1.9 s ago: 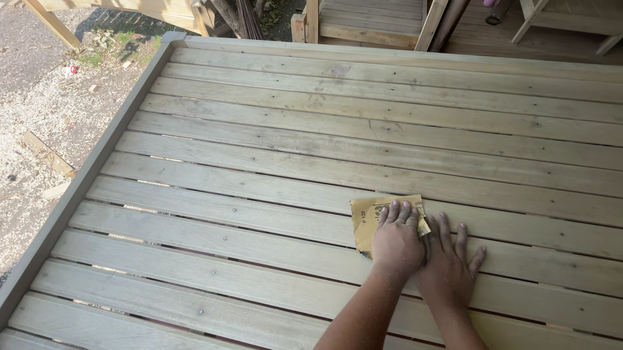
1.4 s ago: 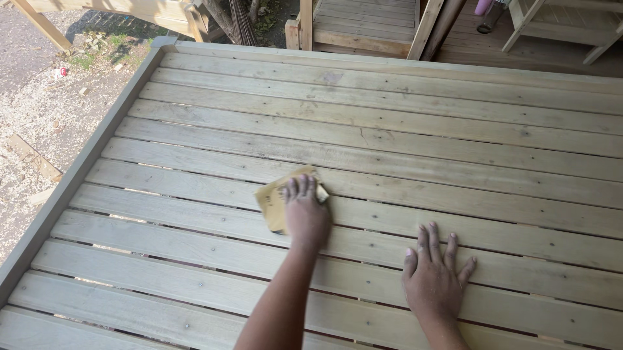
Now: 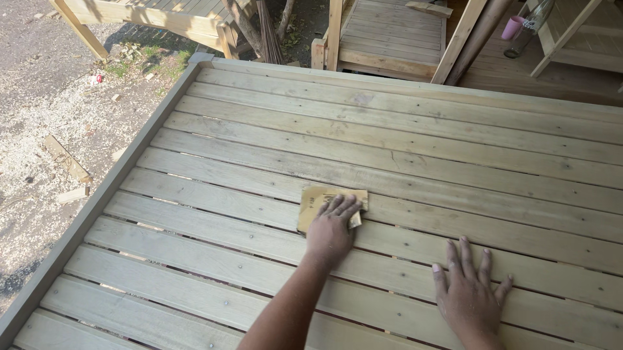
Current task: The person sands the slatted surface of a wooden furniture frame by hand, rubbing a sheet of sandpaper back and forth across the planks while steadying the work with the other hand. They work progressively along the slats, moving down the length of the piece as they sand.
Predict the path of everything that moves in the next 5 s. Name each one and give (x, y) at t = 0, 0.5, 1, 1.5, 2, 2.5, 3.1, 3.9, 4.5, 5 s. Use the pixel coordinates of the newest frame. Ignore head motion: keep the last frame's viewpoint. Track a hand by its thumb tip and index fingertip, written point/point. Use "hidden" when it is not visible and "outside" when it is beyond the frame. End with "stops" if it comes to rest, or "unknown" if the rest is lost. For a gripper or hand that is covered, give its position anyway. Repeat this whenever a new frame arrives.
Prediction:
tan-backed 3M sandpaper sheet: (331, 210) (300, 197) (262, 193) (247, 190) (310, 193) (320, 168) (380, 193) (284, 178) (323, 182) (391, 194)
left hand: (351, 223)/(354, 198) (323, 205)/(326, 181) (290, 191)/(286, 170) (273, 185)/(274, 176) (325, 196)/(324, 186) (319, 175)/(317, 176) (382, 219)/(393, 203) (304, 198)/(306, 181) (337, 205)/(343, 187) (393, 218)/(405, 202)
right hand: (438, 270)/(454, 242) (386, 228)/(399, 198) (385, 229)/(400, 201) (478, 251)/(499, 225) (445, 240)/(457, 209) (441, 240)/(454, 212) (444, 240)/(456, 210) (442, 240)/(454, 211) (438, 236)/(450, 209) (438, 236)/(448, 208)

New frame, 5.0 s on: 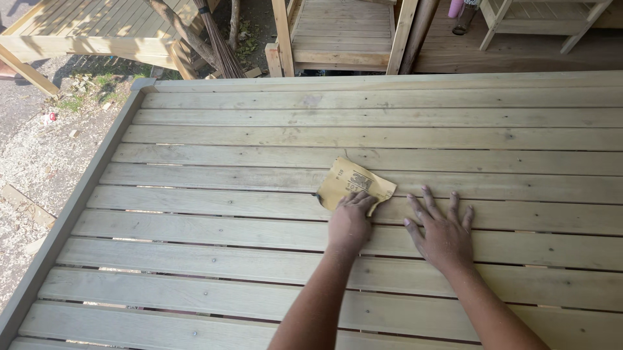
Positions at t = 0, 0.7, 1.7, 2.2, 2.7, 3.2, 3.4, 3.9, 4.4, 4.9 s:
tan-backed 3M sandpaper sheet: (354, 190) (367, 188) (238, 197) (315, 193) (302, 194) (275, 198) (204, 207) (327, 201) (394, 200) (355, 188)
left hand: (360, 212)/(369, 195) (376, 213)/(385, 199) (261, 213)/(260, 197) (335, 210)/(333, 196) (319, 212)/(318, 199) (294, 214)/(293, 201) (233, 202)/(226, 190) (336, 227)/(339, 224) (404, 233)/(406, 224) (385, 198)/(377, 188)
right hand: (406, 223)/(411, 194) (407, 223)/(419, 194) (410, 224)/(423, 196) (424, 222)/(425, 196) (425, 223)/(421, 197) (424, 223)/(422, 197) (424, 221)/(421, 197) (469, 241)/(466, 214) (486, 253)/(490, 225) (458, 246)/(462, 221)

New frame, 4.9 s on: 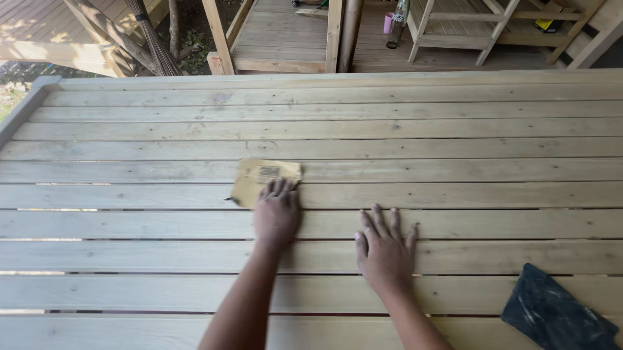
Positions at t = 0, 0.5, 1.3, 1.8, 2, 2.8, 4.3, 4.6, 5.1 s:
tan-backed 3M sandpaper sheet: (266, 184) (215, 198) (251, 195) (291, 189) (222, 196) (246, 200) (276, 199) (228, 204) (224, 198)
left hand: (293, 193)/(290, 184) (239, 192)/(238, 187) (276, 188)/(271, 186) (313, 192)/(306, 190) (252, 186)/(242, 184) (266, 191)/(265, 192) (300, 207)/(293, 194) (254, 203)/(247, 198) (251, 193)/(242, 186)
right hand: (360, 235)/(365, 211) (414, 224)/(430, 198) (416, 227)/(431, 202) stops

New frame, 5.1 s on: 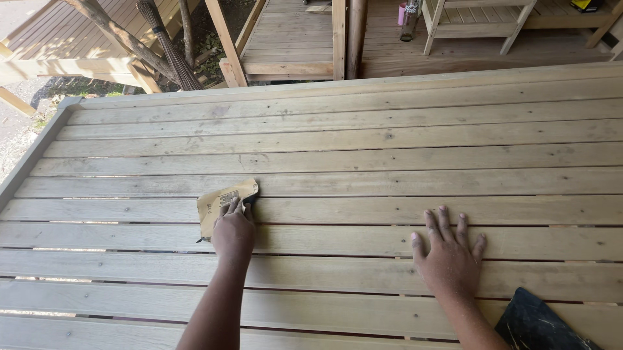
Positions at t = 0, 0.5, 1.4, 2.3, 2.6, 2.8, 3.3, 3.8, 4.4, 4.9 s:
tan-backed 3M sandpaper sheet: (226, 207) (234, 208) (336, 205) (289, 216) (291, 221) (389, 215) (271, 224) (328, 209) (359, 204) (407, 219)
left hand: (251, 202)/(244, 195) (261, 202)/(254, 195) (357, 220)/(351, 201) (305, 226)/(302, 214) (314, 230)/(310, 215) (412, 234)/(407, 220) (300, 236)/(286, 213) (337, 233)/(335, 217) (366, 231)/(360, 226) (433, 277)/(425, 246)
right hand: (416, 237)/(434, 211) (416, 237)/(433, 212) (430, 238)/(440, 211) (422, 258)/(439, 226) (420, 266)/(440, 236) (420, 268)/(440, 236) (418, 271)/(438, 239) (417, 269)/(439, 235) (419, 269)/(441, 237) (429, 274)/(451, 241)

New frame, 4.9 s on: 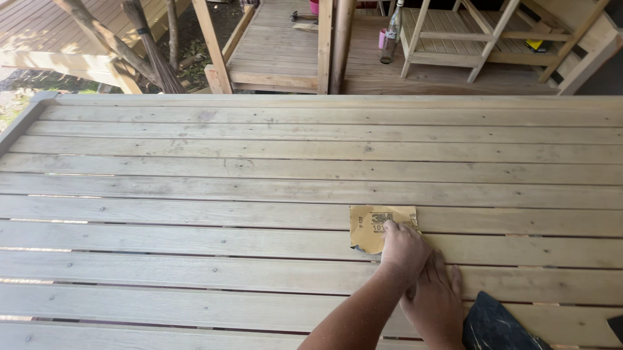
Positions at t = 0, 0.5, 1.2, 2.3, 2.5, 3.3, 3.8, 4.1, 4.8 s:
tan-backed 3M sandpaper sheet: (383, 228) (259, 223) (308, 223) (227, 224) (352, 225) (328, 222) (169, 246) (333, 240) (361, 233)
left hand: (405, 284)/(399, 255) (280, 239)/(281, 226) (326, 239)/(332, 225) (247, 234)/(253, 223) (373, 251)/(380, 241) (355, 243)/(353, 224) (206, 243)/(201, 228) (358, 262)/(357, 242) (380, 247)/(380, 235)

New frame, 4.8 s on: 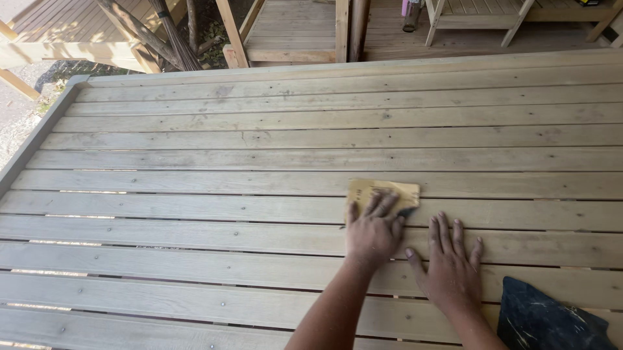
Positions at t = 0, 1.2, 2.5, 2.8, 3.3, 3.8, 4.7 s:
tan-backed 3M sandpaper sheet: (381, 202) (331, 215) (405, 227) (294, 229) (330, 244) (412, 247) (301, 231)
left hand: (399, 216)/(400, 205) (352, 234)/(360, 215) (444, 234)/(435, 213) (327, 224)/(324, 214) (353, 255)/(352, 245) (451, 262)/(447, 245) (323, 236)/(330, 220)
right hand: (410, 248)/(438, 215) (427, 246)/(441, 219) (449, 288)/(452, 260) (441, 287)/(451, 255) (441, 285)/(449, 253) (446, 284)/(458, 248) (435, 306)/(456, 274)

